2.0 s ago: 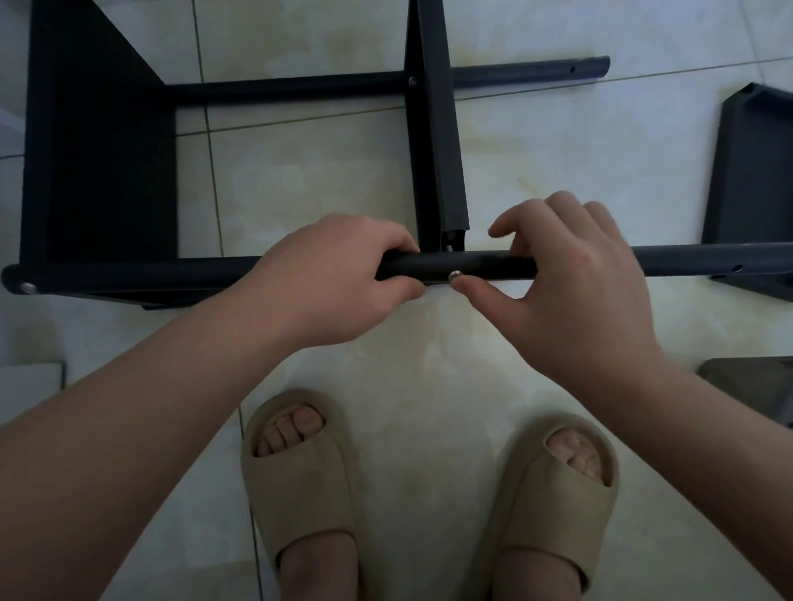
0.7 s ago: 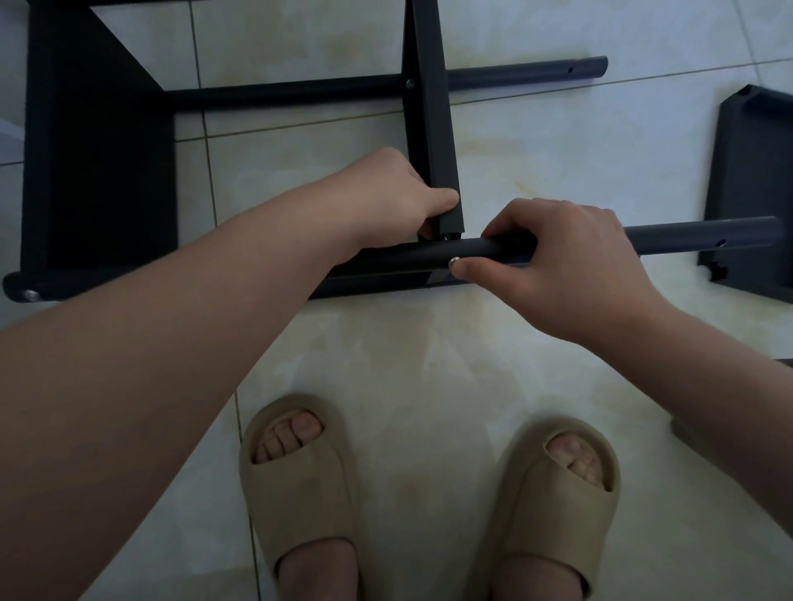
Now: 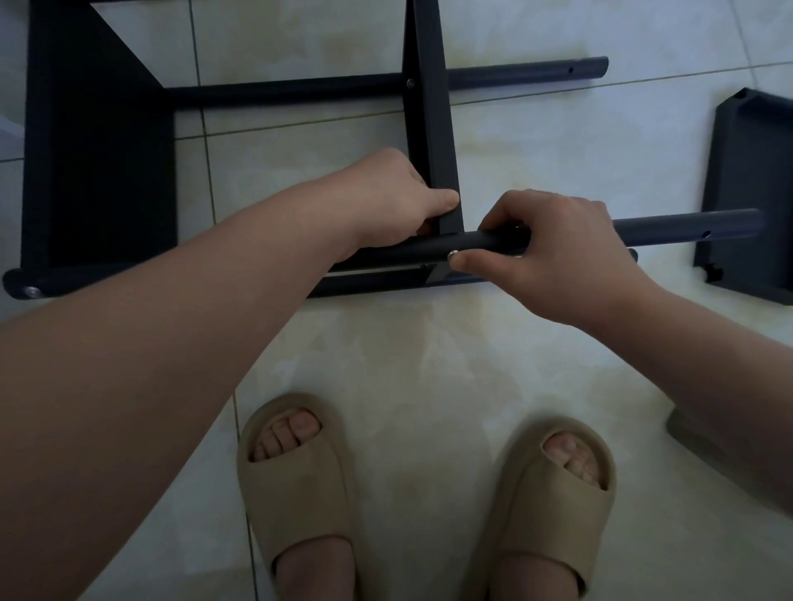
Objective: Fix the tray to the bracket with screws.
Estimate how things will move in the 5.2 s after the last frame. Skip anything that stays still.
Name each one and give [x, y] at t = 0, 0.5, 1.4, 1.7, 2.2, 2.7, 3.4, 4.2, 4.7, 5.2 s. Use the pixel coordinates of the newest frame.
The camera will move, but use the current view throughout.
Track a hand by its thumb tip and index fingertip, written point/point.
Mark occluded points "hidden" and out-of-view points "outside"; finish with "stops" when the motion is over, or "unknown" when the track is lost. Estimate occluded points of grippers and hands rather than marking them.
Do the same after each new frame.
black metal shelf rack: [431, 155] [421, 102] [422, 143] [422, 143] [422, 143] [422, 143] [422, 143] [430, 120] [458, 170] [477, 203]
small silver nut: hidden hidden outside outside outside outside [634, 245] hidden hidden hidden
left hand: [458, 191]/[430, 229] [486, 155]/[448, 149] [785, 431]/[742, 385] [773, 422]/[750, 410] [773, 422]/[753, 410] [787, 384]/[736, 379] [547, 178]/[593, 238] [453, 166]/[430, 208] [473, 233]/[429, 278] [488, 274]/[443, 314]
right hand: [453, 247]/[485, 238] [522, 287]/[522, 190] outside [788, 450]/[786, 409] [778, 426]/[771, 418] outside [613, 262]/[597, 227] [453, 258]/[473, 249] [470, 325]/[494, 318] [474, 372]/[508, 262]

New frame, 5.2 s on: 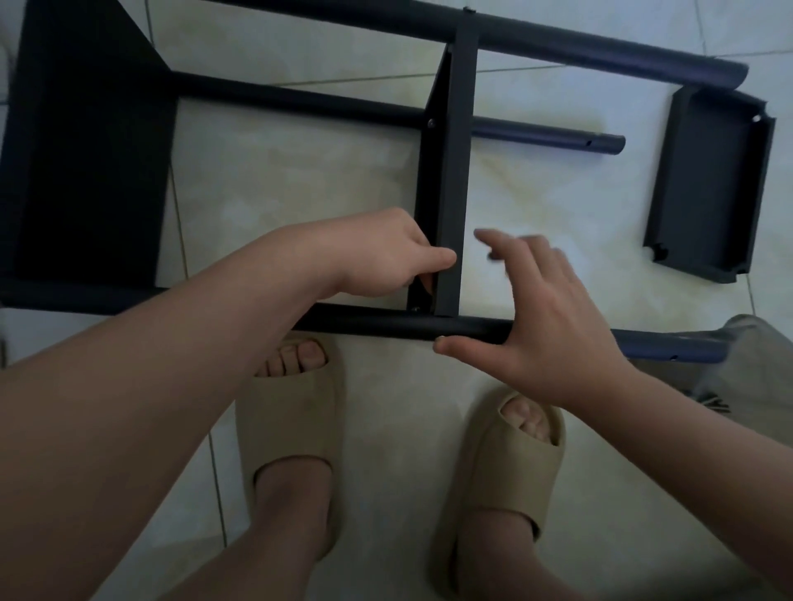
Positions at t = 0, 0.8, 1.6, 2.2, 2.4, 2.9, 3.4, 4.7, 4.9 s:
left hand: [455, 247]/[410, 285] [373, 268]/[414, 267] [425, 239]/[420, 255] [426, 265]/[422, 262] [428, 273]/[437, 277] [431, 303]/[439, 304] stops
right hand: [438, 339]/[474, 236] [430, 333]/[448, 191] [431, 333]/[447, 195] stops

